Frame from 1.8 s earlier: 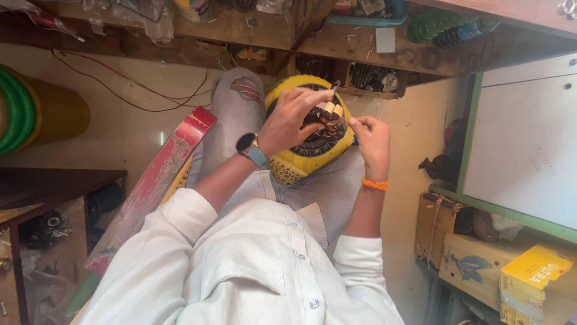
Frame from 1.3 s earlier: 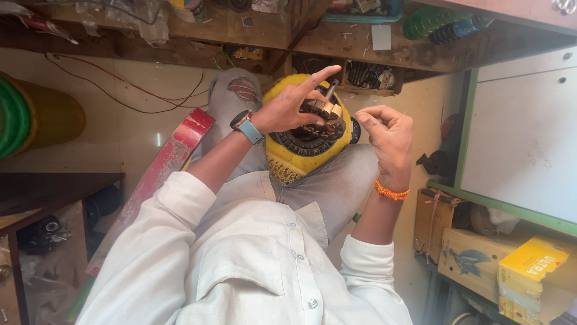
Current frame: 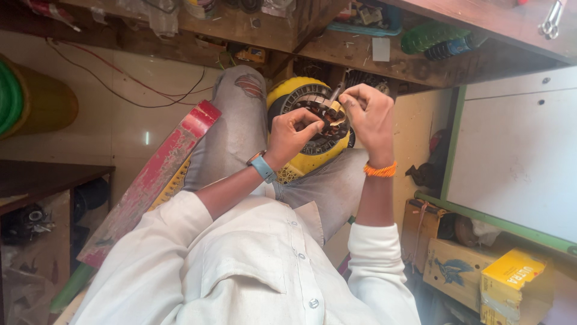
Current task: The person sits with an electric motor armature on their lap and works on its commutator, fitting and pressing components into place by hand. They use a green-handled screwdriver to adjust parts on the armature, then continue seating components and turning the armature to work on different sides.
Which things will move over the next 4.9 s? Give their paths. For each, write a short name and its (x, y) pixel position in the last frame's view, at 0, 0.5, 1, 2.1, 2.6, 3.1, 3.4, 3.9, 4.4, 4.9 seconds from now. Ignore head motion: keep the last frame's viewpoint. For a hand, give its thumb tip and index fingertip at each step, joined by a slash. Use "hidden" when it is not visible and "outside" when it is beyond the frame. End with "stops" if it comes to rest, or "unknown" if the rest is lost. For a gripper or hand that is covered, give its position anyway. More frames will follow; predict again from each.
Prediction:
thin copper wire: (337, 102) (342, 118) (359, 129) (307, 158) (340, 102) (332, 102) (337, 114) (350, 128) (353, 118) (312, 147)
left hand: (320, 123)/(321, 123) (318, 124)/(309, 123) (325, 129)/(350, 80) (311, 152)/(322, 145) (322, 121)/(320, 123) (320, 120)/(320, 122) (322, 127)/(319, 126) (325, 134)/(342, 89) (328, 128)/(348, 71) (327, 125)/(344, 99)
right hand: (344, 97)/(345, 97) (341, 116)/(338, 116) (367, 127)/(363, 128) (309, 164)/(310, 160) (348, 98)/(350, 97) (336, 94)/(333, 97) (333, 106)/(330, 106) (354, 128)/(353, 128) (364, 118)/(360, 118) (313, 152)/(313, 149)

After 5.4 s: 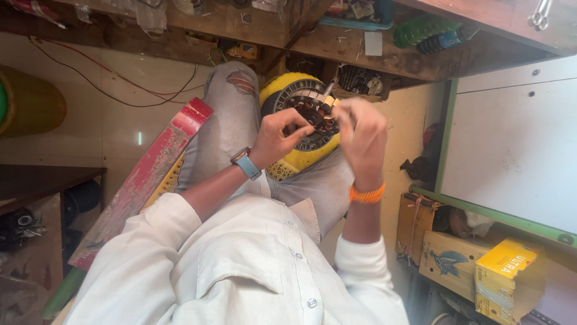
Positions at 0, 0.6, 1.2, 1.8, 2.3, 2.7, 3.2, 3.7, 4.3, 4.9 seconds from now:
thin copper wire: (326, 117) (330, 96) (340, 119) (347, 115) (304, 142) (315, 144) (330, 100) (339, 114) (346, 116) (345, 123)
left hand: (311, 130)/(305, 129) (318, 117)/(309, 81) (318, 120)/(324, 88) (319, 124)/(338, 64) (319, 122)/(340, 75) (315, 146)/(316, 138) (315, 117)/(311, 117) (314, 119)/(311, 106) (319, 123)/(339, 68) (323, 126)/(339, 69)
right hand: (342, 114)/(341, 111) (336, 91)/(334, 93) (338, 118)/(336, 119) (356, 116)/(355, 115) (307, 147)/(309, 144) (320, 150)/(322, 147) (331, 93)/(333, 98) (331, 110)/(331, 112) (354, 117)/(351, 117) (355, 123)/(352, 123)

